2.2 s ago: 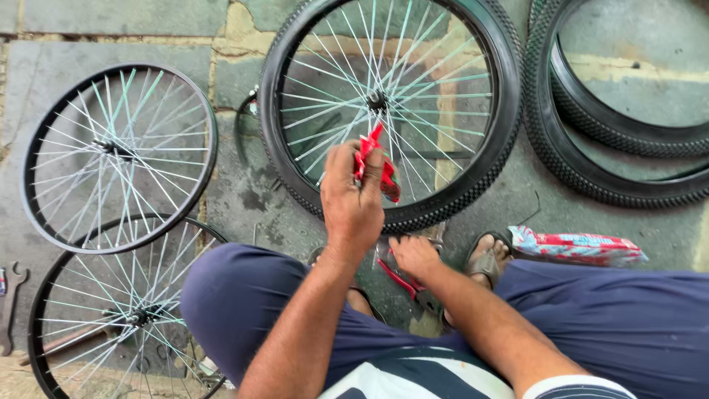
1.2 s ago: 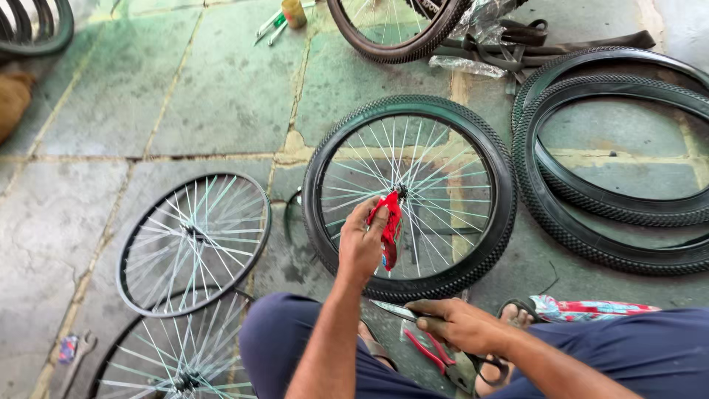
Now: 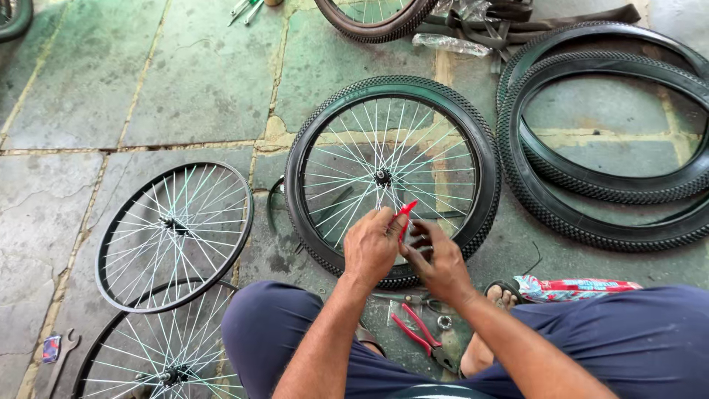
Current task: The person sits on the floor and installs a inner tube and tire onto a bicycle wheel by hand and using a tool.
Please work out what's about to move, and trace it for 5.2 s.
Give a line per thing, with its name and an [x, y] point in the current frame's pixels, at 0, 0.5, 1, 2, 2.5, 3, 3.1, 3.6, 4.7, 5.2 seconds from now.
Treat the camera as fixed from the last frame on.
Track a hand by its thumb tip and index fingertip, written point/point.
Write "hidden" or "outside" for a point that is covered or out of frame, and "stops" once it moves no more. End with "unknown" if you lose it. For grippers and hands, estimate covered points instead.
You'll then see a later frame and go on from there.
red plastic tube wrapper: [404, 219] [418, 223] [438, 232] [376, 219] [379, 246] [444, 357] stops
black rubber inner tube: hidden hidden [447, 236] [448, 213] [457, 201] [376, 254] [376, 253] [414, 265] [459, 285] [379, 217]
left hand: [406, 217]/[391, 226] [423, 231]/[409, 236] [409, 241]/[411, 244] [336, 207]/[345, 211] [369, 221]/[368, 219] [370, 217]/[387, 222] [370, 217]/[384, 220] [421, 253]/[401, 218] [451, 303]/[455, 281] [372, 194]/[370, 189]
right hand: [408, 256]/[414, 234] [416, 252]/[417, 240] [476, 202]/[471, 207] [472, 217]/[485, 200] [496, 216]/[508, 196] [391, 293]/[385, 279] [390, 299]/[384, 287] [440, 233]/[437, 225] [441, 195]/[448, 190] [395, 219]/[403, 197]

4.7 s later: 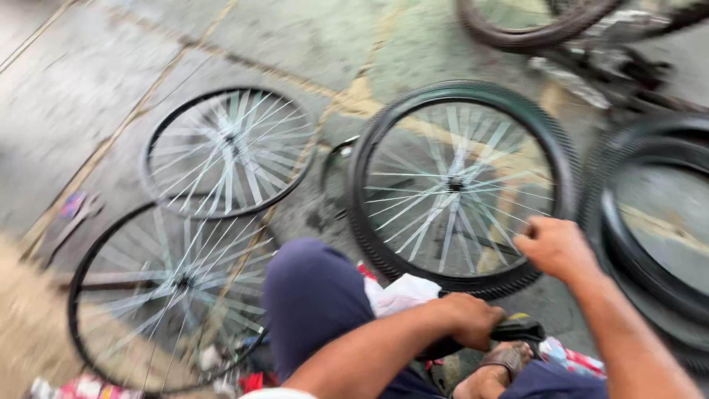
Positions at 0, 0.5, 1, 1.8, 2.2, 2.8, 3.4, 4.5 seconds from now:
black rubber inner tube: [498, 332] [452, 238] [510, 238] [429, 293] [477, 297] [466, 248] [441, 233] [466, 246]
left hand: [486, 347]/[493, 326] [461, 213]/[449, 206] [479, 335]/[474, 261] [216, 342]/[210, 332] [442, 313]/[447, 241] [400, 181]/[423, 193] [433, 195]/[434, 217] [484, 280]/[500, 252]
right hand: [516, 239]/[522, 237] [480, 249]/[489, 229] [509, 277]/[483, 262] [451, 311]/[454, 287] [511, 321]/[484, 268] [550, 271]/[533, 269] [471, 266]/[469, 260] [497, 270]/[504, 261]

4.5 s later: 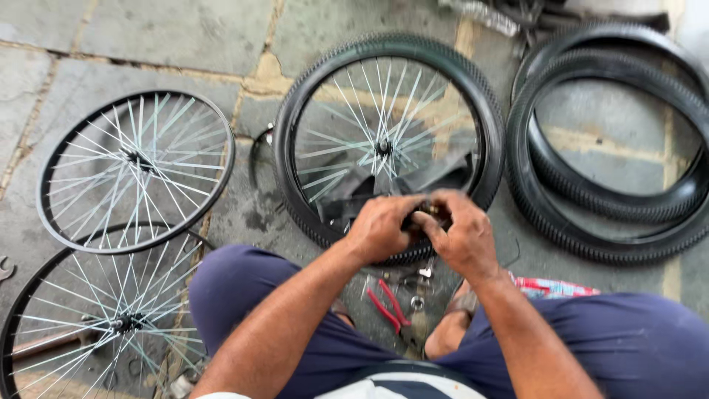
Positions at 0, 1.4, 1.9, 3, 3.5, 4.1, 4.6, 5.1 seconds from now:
red-handled pliers: [393, 314] hidden hidden [474, 238] [464, 227] [461, 231] [463, 236] [474, 229]
left hand: [416, 228]/[427, 198] [408, 218]/[407, 196] [410, 211]/[409, 203] [420, 211]/[406, 201] [422, 229]/[412, 219] [415, 242]/[411, 230] [424, 243]/[411, 232] [426, 223]/[413, 214]
right hand: [426, 216]/[431, 205] [388, 319]/[388, 315] [424, 295]/[423, 288] [501, 277]/[498, 243] [521, 240]/[503, 212] [513, 245]/[508, 219] [510, 251]/[512, 229] [504, 272]/[509, 247]

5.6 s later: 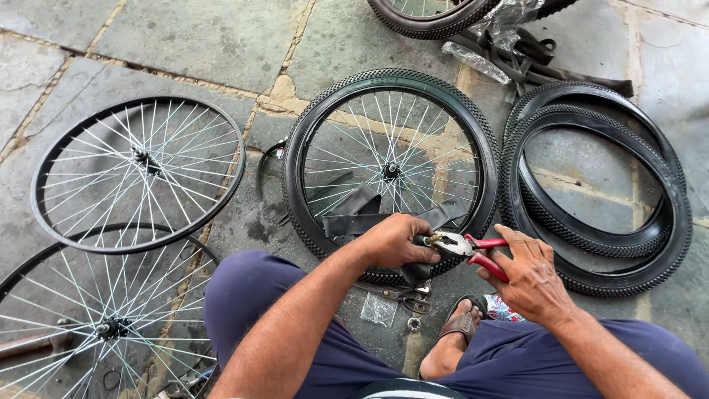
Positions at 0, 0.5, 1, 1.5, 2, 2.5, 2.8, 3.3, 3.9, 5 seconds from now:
red-handled pliers: [468, 249] [464, 251] [452, 262] [443, 262] [457, 245] [394, 335] [381, 317] stops
left hand: [436, 262]/[431, 246] [438, 264]/[425, 247] [419, 236]/[414, 235] [413, 235]/[413, 231] [416, 234]/[412, 231] [407, 224]/[408, 211] [406, 236]/[405, 230] [409, 241]/[407, 236] [411, 243]/[407, 238] [400, 242]/[399, 234]
right hand: [479, 274]/[487, 252] [487, 272]/[493, 260] [457, 295]/[467, 294] [444, 293]/[447, 276] [470, 263]/[486, 264] [409, 354]/[416, 340] [424, 251]/[411, 266] [418, 248]/[414, 251] stops

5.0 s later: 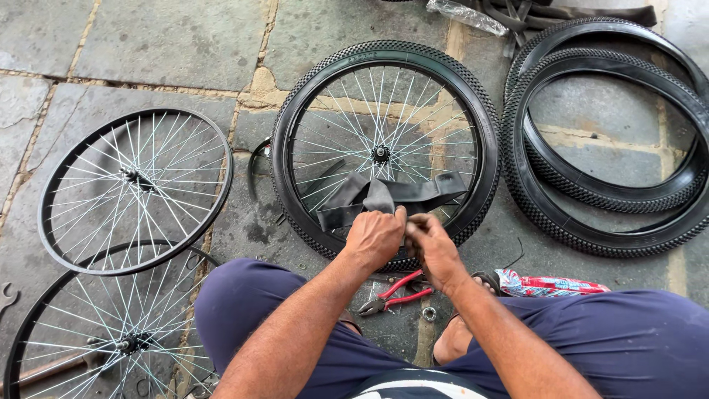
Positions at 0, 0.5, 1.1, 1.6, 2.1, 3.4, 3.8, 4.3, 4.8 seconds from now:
black rubber inner tube: [390, 199] [395, 205] [383, 184] [381, 206] [472, 75] [424, 175] [407, 167] [402, 175] [417, 183]
left hand: [393, 224]/[392, 216] [395, 222]/[385, 207] [392, 209]/[393, 192] [347, 153]/[359, 146] [301, 48]/[277, 34] [358, 209]/[349, 193] [324, 170]/[318, 157] [312, 202]/[303, 168] [356, 227]/[357, 225]
right hand: [410, 226]/[407, 227] [452, 229]/[455, 224] [473, 213]/[488, 209] [383, 263]/[383, 233] [584, 105]/[573, 75] [453, 214]/[436, 203] [446, 215]/[433, 200] [432, 226]/[427, 208] [449, 230]/[437, 213]

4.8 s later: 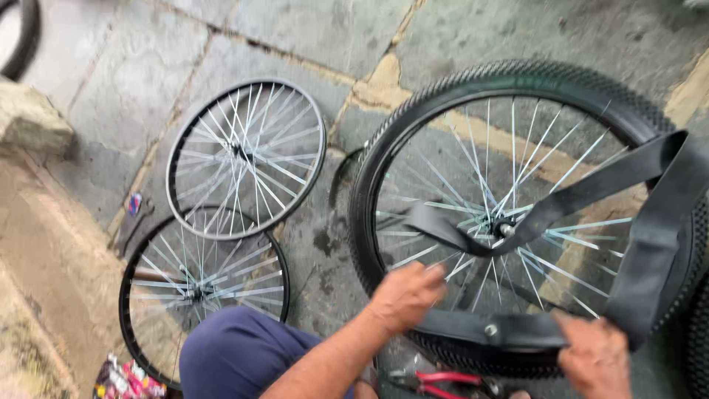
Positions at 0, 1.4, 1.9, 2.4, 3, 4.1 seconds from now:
black rubber inner tube: [543, 260] [500, 235] [509, 232] [527, 227] [537, 232] [541, 265]
spoked wheel with knobby black tire: [504, 225] [504, 225] [514, 211] [539, 201] [546, 208] [532, 231]
left hand: [422, 291]/[426, 288] [449, 319]/[439, 311] [444, 330]/[456, 310] [454, 333]/[468, 309] [452, 349]/[481, 324] [467, 370]/[471, 365]
right hand: [565, 342]/[559, 307] [515, 356]/[507, 319] [500, 342]/[503, 321] [520, 329]/[509, 314] [516, 392]/[514, 329] outside/[513, 383]

